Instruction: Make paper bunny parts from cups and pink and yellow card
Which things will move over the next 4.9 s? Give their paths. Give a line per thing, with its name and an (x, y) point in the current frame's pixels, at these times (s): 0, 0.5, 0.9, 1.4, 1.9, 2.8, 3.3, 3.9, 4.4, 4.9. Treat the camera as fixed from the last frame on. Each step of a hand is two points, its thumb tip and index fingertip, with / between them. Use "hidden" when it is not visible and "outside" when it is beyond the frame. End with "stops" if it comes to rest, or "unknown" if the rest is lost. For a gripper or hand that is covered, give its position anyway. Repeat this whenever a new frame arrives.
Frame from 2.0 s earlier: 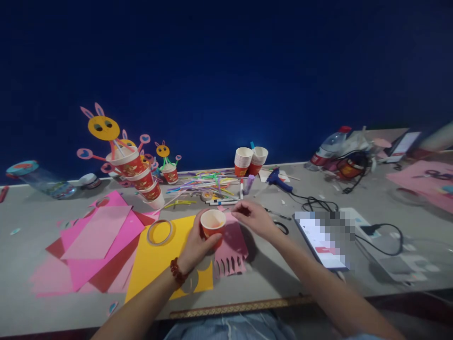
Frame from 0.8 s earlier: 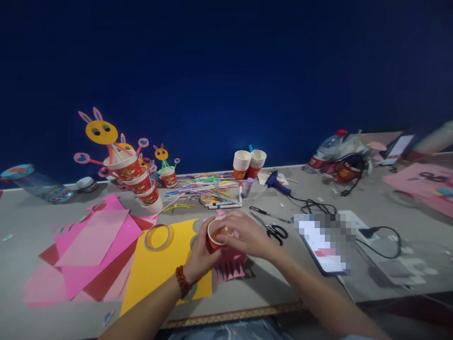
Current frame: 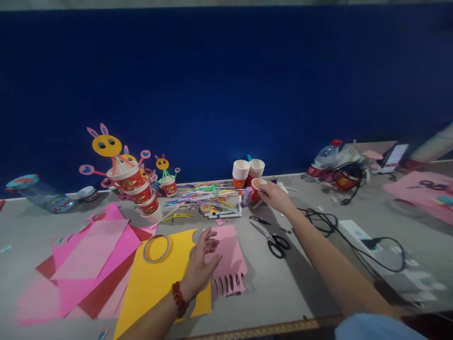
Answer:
red paper cup: (241, 167) (241, 167) (241, 167) (240, 168) (246, 152) (215, 261) (217, 258) (211, 256) (209, 254) (211, 272)
black-handled scissors: (273, 241) (273, 241) (273, 241) (273, 241) (273, 241) (273, 241) (273, 241) (270, 240) (269, 246) (235, 255)
left hand: (229, 255)/(221, 229) (228, 251)/(224, 231) (226, 249)/(226, 233) (226, 252)/(230, 240) (239, 280)/(246, 257) (233, 262)/(224, 237) (233, 261)/(225, 235) (221, 248)/(217, 232) (218, 250)/(218, 233) (213, 269)/(231, 233)
right hand: (271, 192)/(270, 194) (272, 193)/(268, 192) (266, 174)/(261, 171) (256, 170)/(256, 171) (264, 158)/(263, 159) (239, 252)/(235, 247) (249, 247)/(240, 239) (289, 245)/(282, 239) (285, 252)/(280, 243) (258, 271)/(244, 251)

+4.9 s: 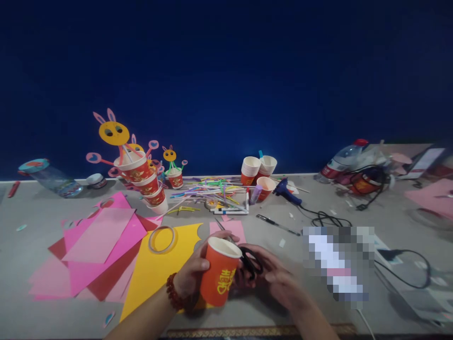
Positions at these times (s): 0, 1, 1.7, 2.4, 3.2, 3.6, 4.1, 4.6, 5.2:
red paper cup: (219, 271) (226, 288) (229, 262) (226, 263) (225, 262) (221, 261) (225, 265) stops
black-handled scissors: (244, 256) (253, 258) (264, 272) (264, 288) (263, 286) (261, 281) (263, 277) stops
left hand: (221, 269)/(240, 232) (227, 285)/(251, 253) (243, 266)/(240, 255) (237, 259)/(241, 257) (238, 258)/(242, 256) (236, 261)/(241, 257) (240, 257)/(243, 258) stops
right hand: (269, 275)/(252, 251) (260, 258)/(252, 237) (266, 262)/(263, 261) (256, 267)/(248, 265) (255, 265)/(246, 264) (253, 264)/(244, 267) (257, 262)/(248, 263) stops

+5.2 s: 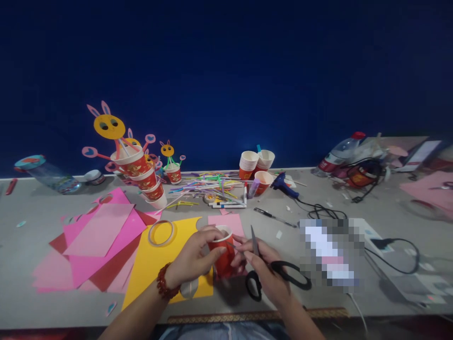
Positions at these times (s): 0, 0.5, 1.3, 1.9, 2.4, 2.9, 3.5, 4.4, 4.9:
red paper cup: (223, 251) (223, 252) (221, 247) (221, 250) (221, 253) (222, 251) (222, 250) (223, 250) (219, 242)
left hand: (237, 249)/(240, 249) (236, 249)/(240, 248) (233, 249)/(239, 245) (231, 249)/(236, 242) (233, 246)/(237, 244) (232, 242)/(233, 241) (236, 244)/(239, 243) stops

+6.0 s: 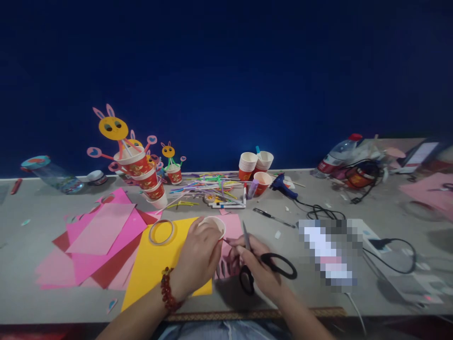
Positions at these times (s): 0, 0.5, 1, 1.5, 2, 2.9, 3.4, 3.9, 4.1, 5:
red paper cup: (215, 234) (215, 245) (218, 235) (217, 226) (224, 221) (218, 214) (222, 221) (223, 226) (219, 221) (220, 216)
black-handled scissors: (254, 260) (254, 271) (253, 258) (250, 258) (249, 260) (245, 257) (245, 268) (244, 264) (241, 249) (243, 263)
left hand: (229, 243)/(236, 242) (226, 244)/(233, 243) (229, 240)/(236, 234) (227, 242)/(238, 231) (224, 243)/(231, 234) (225, 238)/(231, 243) (224, 239)/(228, 243) (222, 241)/(226, 247) (224, 241)/(229, 246) (227, 235)/(226, 238)
right hand: (247, 247)/(240, 251) (243, 256)/(237, 262) (248, 242)/(242, 245) (246, 240)/(240, 246) (244, 242)/(239, 242) (241, 244)/(236, 245) (237, 245)/(239, 261) (233, 248)/(234, 257) (238, 238)/(235, 244) (235, 244)/(235, 252)

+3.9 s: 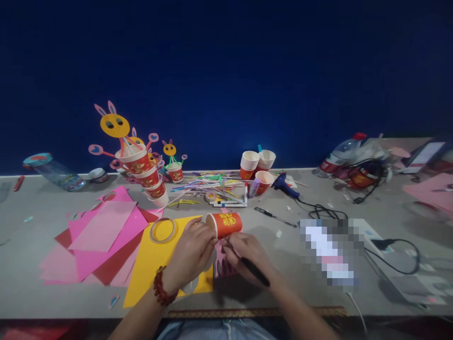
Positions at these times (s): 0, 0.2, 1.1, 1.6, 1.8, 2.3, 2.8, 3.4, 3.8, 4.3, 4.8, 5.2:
red paper cup: (224, 225) (220, 219) (222, 214) (220, 214) (221, 215) (221, 215) (216, 209) (221, 206) (212, 220) (212, 225) (210, 226) (205, 230)
black-handled scissors: (246, 263) (243, 248) (244, 262) (245, 257) (240, 263) (242, 248) (241, 239) (246, 226) (254, 250) (260, 266) (255, 257) (250, 250)
left hand: (224, 239)/(228, 245) (226, 239)/(231, 245) (228, 233)/(227, 237) (230, 233)/(227, 238) (228, 236)/(226, 239) (230, 236)/(229, 240) (211, 220)/(213, 231) (230, 207)/(227, 202) (221, 222)/(229, 219) (223, 225)/(230, 222) (223, 237)/(231, 222) (222, 245)/(223, 224)
right hand: (235, 246)/(236, 256) (239, 237)/(237, 243) (236, 243)/(236, 251) (236, 240)/(237, 247) (235, 243)/(239, 256) (238, 236)/(236, 240) (238, 235)/(239, 240) (248, 217)/(247, 219) (246, 241)/(246, 245) (244, 255)/(236, 250) (242, 245)/(240, 255) (241, 239)/(241, 250)

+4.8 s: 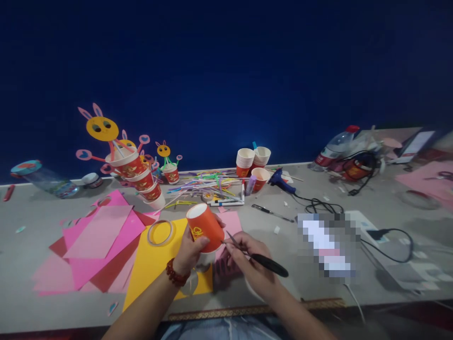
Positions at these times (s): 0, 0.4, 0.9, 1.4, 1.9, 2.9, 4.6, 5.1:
red paper cup: (205, 228) (201, 232) (201, 232) (204, 231) (207, 232) (204, 230) (193, 238) (191, 234)
black-handled scissors: (251, 257) (246, 250) (245, 254) (250, 279) (251, 275) (253, 279) (244, 253) (246, 258)
left hand: (218, 238)/(227, 223) (219, 246)/(220, 224) (221, 248)/(223, 229) (217, 237)/(227, 229) (225, 241)/(226, 226) (213, 233)/(227, 229) (216, 259)/(207, 221) (209, 250)/(212, 222)
right hand: (238, 246)/(237, 256) (237, 239)/(238, 250) (234, 246)/(236, 258) (233, 259)/(230, 269) (236, 259)/(235, 266) (239, 261)/(232, 266) (230, 244)/(234, 255) (230, 246)/(235, 257)

